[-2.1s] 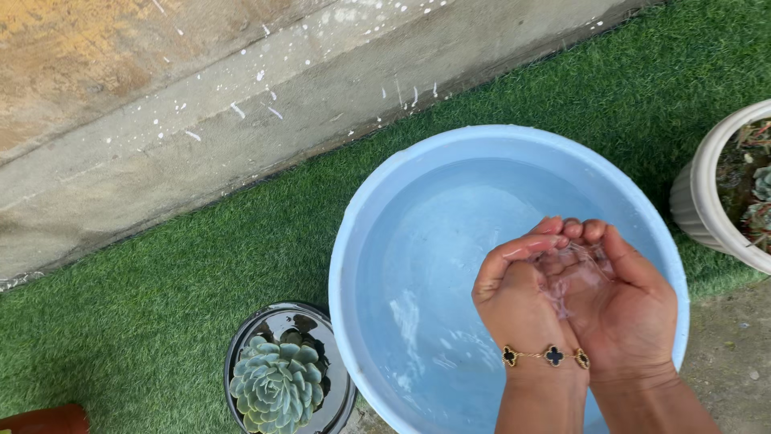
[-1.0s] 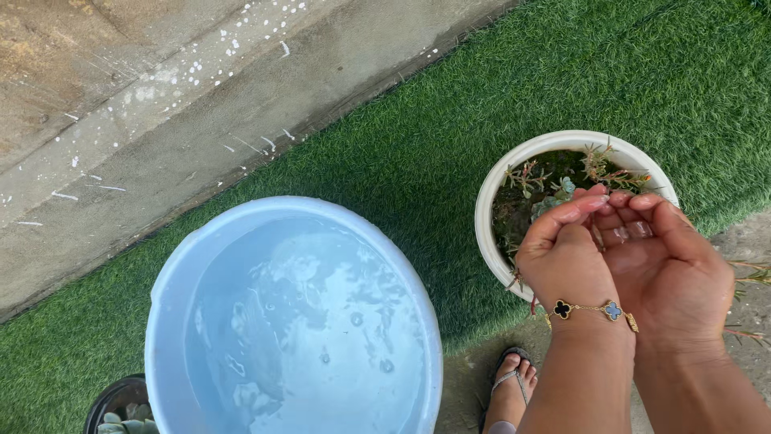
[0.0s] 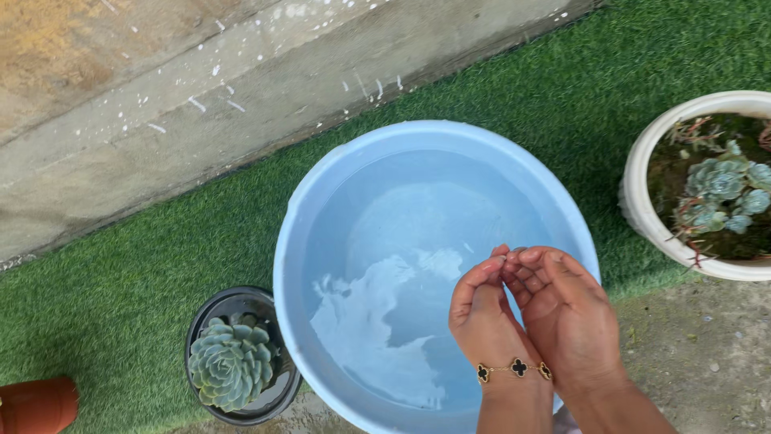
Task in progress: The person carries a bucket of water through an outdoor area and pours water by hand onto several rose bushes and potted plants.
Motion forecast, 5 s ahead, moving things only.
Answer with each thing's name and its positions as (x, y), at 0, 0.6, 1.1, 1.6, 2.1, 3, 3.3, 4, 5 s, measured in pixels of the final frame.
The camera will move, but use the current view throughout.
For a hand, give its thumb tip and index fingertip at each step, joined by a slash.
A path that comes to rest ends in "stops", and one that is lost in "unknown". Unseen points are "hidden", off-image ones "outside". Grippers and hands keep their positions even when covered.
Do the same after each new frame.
left hand: (497, 281)/(496, 264) (434, 285)/(442, 267) (450, 280)/(452, 256) (669, 213)/(679, 188) (770, 180)/outside (659, 206)/(664, 180) (498, 261)/(504, 241) (444, 294)/(446, 269) outside
right hand: (555, 255)/(532, 259) (489, 267)/(475, 264) (522, 234)/(506, 235) outside outside (768, 172)/(735, 169) (565, 232)/(539, 229) (503, 273)/(484, 267) outside

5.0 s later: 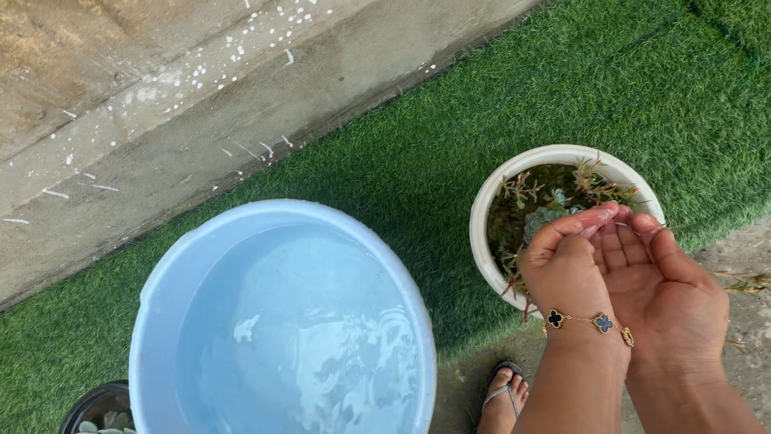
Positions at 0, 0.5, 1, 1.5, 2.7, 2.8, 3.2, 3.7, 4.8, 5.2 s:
left hand: (590, 237)/(599, 220) (602, 240)/(563, 197) (480, 300)/(477, 280) (291, 376)/(295, 347) outside outside outside unknown
right hand: (669, 229)/(644, 225) (692, 237)/(650, 218) (552, 287)/(533, 296) (363, 346)/(344, 355) outside outside outside unknown

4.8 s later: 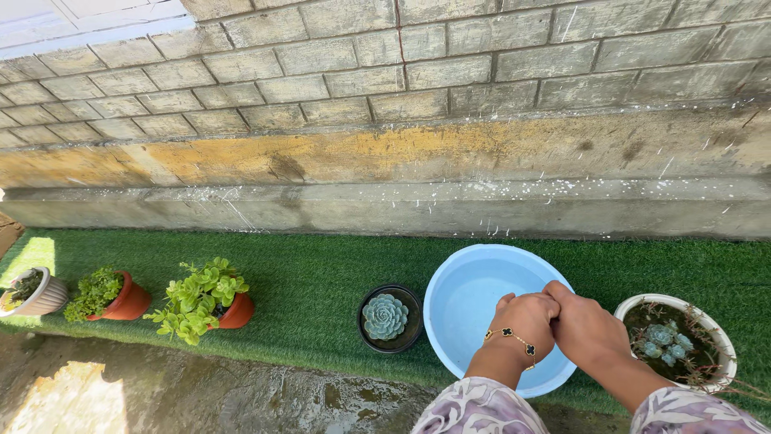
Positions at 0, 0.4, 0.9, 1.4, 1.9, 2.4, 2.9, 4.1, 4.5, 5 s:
light blue plastic basin: (496, 319) (496, 319) (496, 319) (496, 319) (496, 319) (496, 319) (496, 319) (496, 319) (515, 312) (515, 321)
left hand: (542, 329)/(553, 331) (565, 316)/(574, 317) (576, 294)/(587, 289) (544, 274)/(545, 286) (539, 326)/(515, 276) (507, 355)/(488, 335) (517, 355)/(500, 352) (446, 325)/(417, 308) (444, 331)/(422, 317) (427, 335)/(421, 330)
right hand: (553, 319)/(549, 304) (574, 306)/(567, 288) (585, 285)/(580, 264) (585, 279)/(597, 289) (561, 327)/(548, 280) (545, 361)/(546, 335) (554, 345)/(553, 331) (553, 305)/(555, 272) (562, 304)/(579, 284) (573, 300)/(589, 297)

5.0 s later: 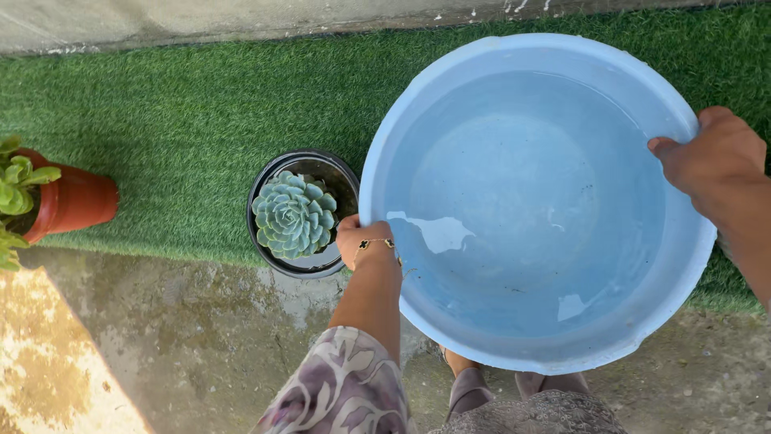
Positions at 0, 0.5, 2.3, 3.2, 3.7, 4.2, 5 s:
light blue plastic basin: (537, 203) (533, 287) outside outside outside stops
left hand: (377, 228)/(367, 219) (379, 256)/(362, 241) outside outside outside outside unknown
right hand: (656, 147)/(691, 139) (666, 268)/(696, 262) outside outside outside outside unknown

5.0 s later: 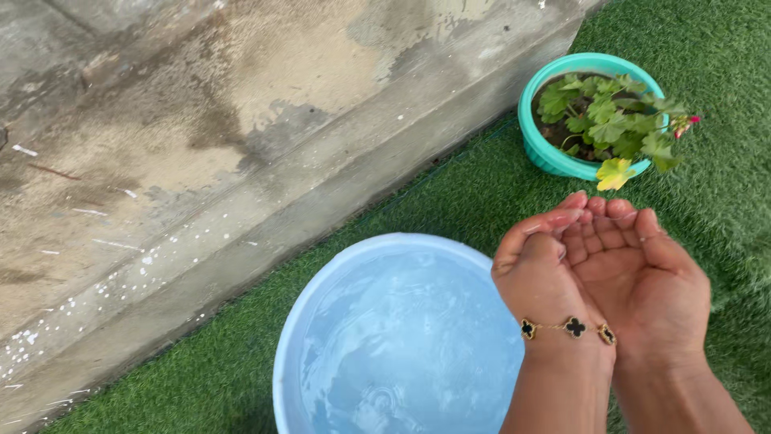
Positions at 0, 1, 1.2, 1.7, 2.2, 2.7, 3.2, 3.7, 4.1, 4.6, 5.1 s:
left hand: (565, 236)/(568, 220) (643, 54)/(639, 31) (594, 72)/(586, 56) (478, 258)/(483, 243) (399, 362)/(407, 347) (407, 364)/(419, 350) (443, 322)/(447, 313) (613, 133)/(628, 110) (646, 95)/(657, 73) (590, 181)/(593, 162) (436, 376)/(436, 360)
right hand: (652, 210)/(625, 215) (726, 34)/(693, 38) (741, 45)/(710, 45) (565, 248)/(537, 253) (458, 342)/(438, 340) (463, 366)/(443, 357) (522, 302)/(497, 299) (699, 116)/(676, 114) (705, 86)/(681, 82) (658, 172)/(629, 169) (496, 350)/(475, 345)

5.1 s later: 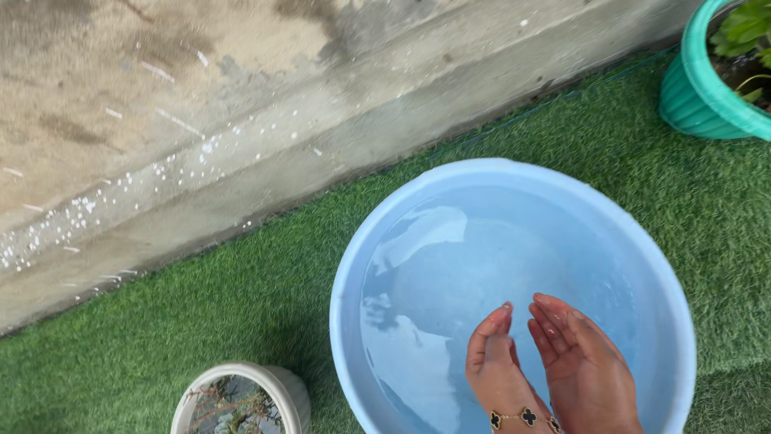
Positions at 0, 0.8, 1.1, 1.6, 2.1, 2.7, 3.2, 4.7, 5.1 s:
left hand: (498, 329)/(501, 312) (522, 284)/(529, 261) (643, 196)/(661, 184) outside outside unknown
right hand: (581, 315)/(552, 305) (617, 247)/(590, 253) (751, 187)/(720, 186) outside outside unknown

